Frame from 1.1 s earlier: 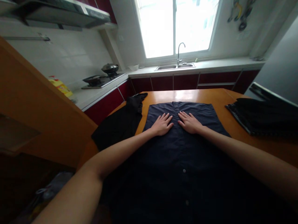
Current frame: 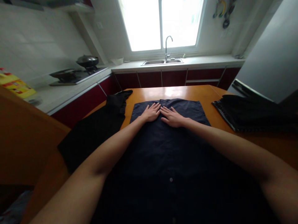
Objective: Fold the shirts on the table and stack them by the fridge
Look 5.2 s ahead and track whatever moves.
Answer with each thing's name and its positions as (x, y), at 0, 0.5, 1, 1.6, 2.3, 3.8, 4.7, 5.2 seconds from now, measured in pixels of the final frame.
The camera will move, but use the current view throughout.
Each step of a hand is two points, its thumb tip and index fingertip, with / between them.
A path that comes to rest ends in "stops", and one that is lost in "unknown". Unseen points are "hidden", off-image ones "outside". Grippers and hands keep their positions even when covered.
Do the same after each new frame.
navy button-up shirt: (169, 157) (170, 158) (170, 158) (169, 158) (168, 155) (176, 199) (179, 223) (173, 172)
left hand: (160, 111)/(161, 105) (159, 106)/(161, 101) (160, 107)/(163, 102) (160, 107)/(163, 102) (161, 105)/(163, 101) outside outside outside/(214, 204)
right hand: (161, 118)/(159, 109) (168, 103)/(169, 98) (166, 108)/(167, 103) (166, 152)/(157, 136) (181, 115)/(181, 107) outside outside (234, 216)/(234, 184)

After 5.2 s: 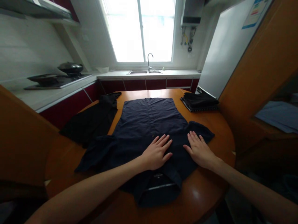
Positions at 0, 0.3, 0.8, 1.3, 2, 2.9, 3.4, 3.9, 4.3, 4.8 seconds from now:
navy button-up shirt: (152, 132) (153, 132) (152, 133) (153, 133) (153, 132) (151, 131) (153, 134) (150, 132) (151, 133) (153, 138)
left hand: (172, 155)/(174, 141) (171, 154)/(173, 141) (171, 154)/(173, 141) (171, 155)/(172, 141) (170, 156)/(171, 141) (171, 157)/(171, 141) (170, 155)/(171, 140) (163, 144)/(165, 136) (143, 137)/(141, 130) (91, 152)/(84, 152)
right hand: (183, 145)/(185, 134) (161, 128)/(159, 120) (166, 114)/(170, 109) (165, 105)/(168, 102) (153, 100)/(154, 97) (147, 117)/(142, 111) (162, 98)/(165, 95) (148, 126)/(142, 120) (152, 133)/(146, 125) (137, 136)/(132, 128)

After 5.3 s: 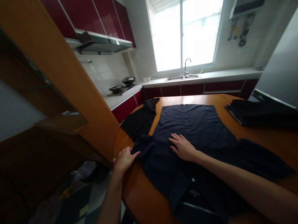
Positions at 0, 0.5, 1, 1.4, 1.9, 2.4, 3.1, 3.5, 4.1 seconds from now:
left hand: (139, 151)/(133, 152) (136, 144)/(135, 144) (178, 156)/(179, 147) (156, 132)/(158, 131) (155, 129)/(157, 129) (166, 163)/(170, 149) (157, 135)/(156, 128) (166, 149)/(165, 137) (166, 146)/(163, 135)
right hand: (171, 146)/(168, 139) (171, 145)/(169, 138) (174, 134)/(171, 131) (173, 144)/(168, 136) (174, 142)/(167, 134) (175, 143)/(169, 137) (171, 146)/(168, 138) stops

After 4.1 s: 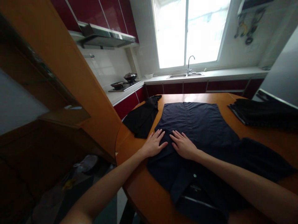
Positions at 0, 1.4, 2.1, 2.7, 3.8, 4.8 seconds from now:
navy button-up shirt: (191, 143) (191, 143) (191, 140) (188, 138) (191, 136) (191, 137)
left hand: (168, 142)/(165, 132) (161, 131)/(166, 124) (178, 145)/(181, 134) (187, 137)/(190, 131) (217, 145)/(222, 139) (253, 183)/(252, 183)
right hand: (173, 143)/(169, 135) (173, 144)/(170, 135) (180, 137)/(178, 128) (276, 156)/(280, 156) (242, 132)/(237, 132) (231, 134)/(234, 136)

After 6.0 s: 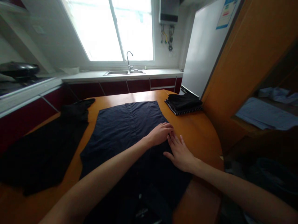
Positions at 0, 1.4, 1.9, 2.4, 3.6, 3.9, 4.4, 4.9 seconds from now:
left hand: (169, 132)/(175, 131) (168, 137)/(167, 127) (166, 138)/(167, 129) (163, 133)/(161, 126) (161, 131)/(164, 122) (116, 143)/(120, 133) (109, 156)/(111, 144) (111, 160)/(109, 147)
right hand: (163, 153)/(167, 137) (174, 151)/(176, 136) (171, 137)/(167, 128) (172, 133)/(169, 124) (168, 141)/(167, 132) (166, 141)/(167, 132) (168, 136)/(168, 127) (166, 138)/(167, 129)

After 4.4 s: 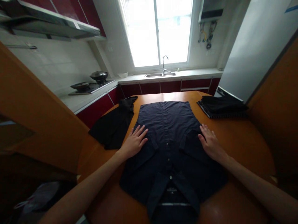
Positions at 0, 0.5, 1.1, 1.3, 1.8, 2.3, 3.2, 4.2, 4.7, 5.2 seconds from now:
left hand: (147, 139)/(149, 130) (149, 142)/(147, 132) (149, 142)/(144, 131) (153, 145)/(151, 132) (155, 147)/(157, 135) (157, 149)/(161, 139) (150, 140)/(144, 129) (162, 214)/(169, 178) outside/(166, 195) (154, 197)/(156, 197)
right hand: (199, 134)/(199, 126) (197, 136)/(197, 128) (197, 136)/(197, 125) (189, 142)/(188, 127) (190, 143)/(190, 129) (185, 157)/(178, 143) (189, 135)/(194, 125) (196, 215)/(179, 180) (196, 217)/(179, 190) (192, 192)/(189, 193)

